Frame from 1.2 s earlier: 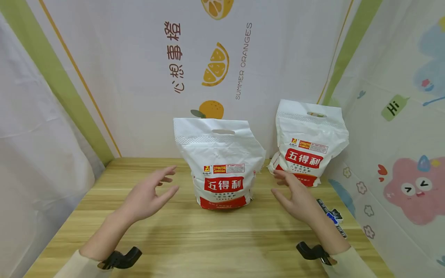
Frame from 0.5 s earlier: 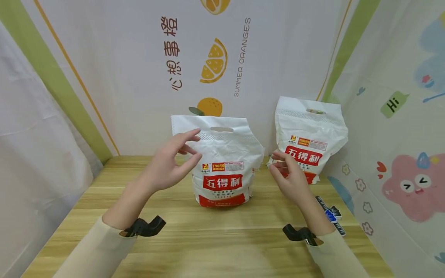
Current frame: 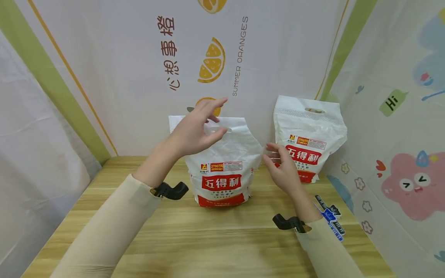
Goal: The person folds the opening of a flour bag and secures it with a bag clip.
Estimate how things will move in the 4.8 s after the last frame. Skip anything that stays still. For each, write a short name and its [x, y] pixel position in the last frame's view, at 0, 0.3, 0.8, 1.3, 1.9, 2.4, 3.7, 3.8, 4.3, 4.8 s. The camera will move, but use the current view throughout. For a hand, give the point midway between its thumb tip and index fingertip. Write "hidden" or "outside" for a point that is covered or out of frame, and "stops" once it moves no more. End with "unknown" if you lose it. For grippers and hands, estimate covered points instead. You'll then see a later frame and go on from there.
left hand: [222, 116] [229, 115] [226, 122] [225, 131] [227, 141] stops
right hand: [262, 151] [257, 150] [258, 153] [259, 155] [257, 155] [255, 156] [245, 151] [244, 150] [240, 148] [236, 144]

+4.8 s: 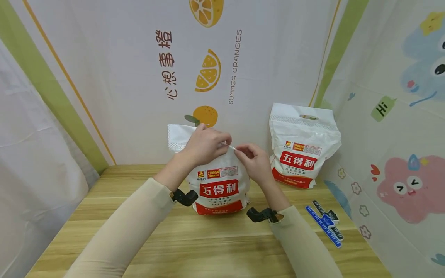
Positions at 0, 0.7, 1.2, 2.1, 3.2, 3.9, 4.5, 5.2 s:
right hand: [232, 150] [230, 149] [235, 154] [243, 160] [249, 167] [245, 162] [235, 154] [241, 162]

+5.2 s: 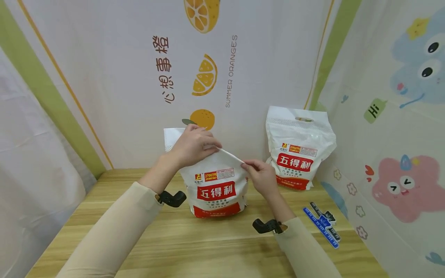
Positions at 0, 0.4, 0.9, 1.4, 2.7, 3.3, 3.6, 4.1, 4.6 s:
blue bag clip: [321, 226] [321, 226] [321, 226] [321, 226] [321, 226] [319, 224] [313, 226] [304, 224] [298, 221]
left hand: [216, 150] [215, 153] [214, 159] stops
right hand: [238, 164] [239, 167] [241, 172] [256, 176] [320, 212] [320, 222] [315, 224] [307, 224] [302, 221]

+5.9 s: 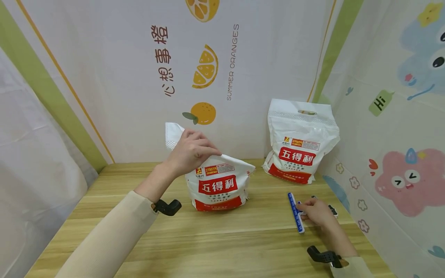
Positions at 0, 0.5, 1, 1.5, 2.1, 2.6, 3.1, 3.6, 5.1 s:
blue bag clip: [296, 212] [295, 194] [297, 184] [302, 176] [295, 165] [286, 156] [261, 151] [242, 157] [228, 156]
right hand: [297, 208] [298, 191] [301, 183] [306, 176] [301, 165] [291, 155] [266, 153] [250, 159] [233, 157]

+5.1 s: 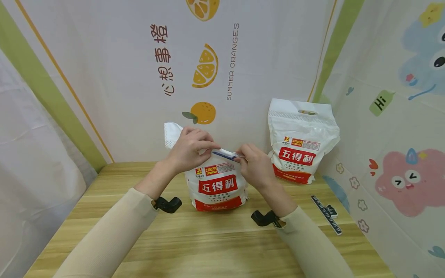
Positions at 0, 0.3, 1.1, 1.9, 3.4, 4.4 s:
left hand: [212, 149] [212, 150] [213, 151] [217, 147] [206, 130] [198, 123]
right hand: [233, 157] [233, 158] [238, 158] [250, 166] stops

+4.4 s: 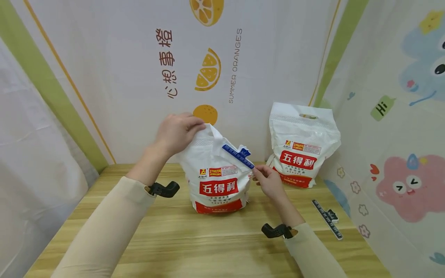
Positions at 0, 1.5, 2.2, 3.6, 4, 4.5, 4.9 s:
left hand: [200, 125] [181, 165] [179, 165] [180, 154] [182, 155] [179, 154] [176, 149]

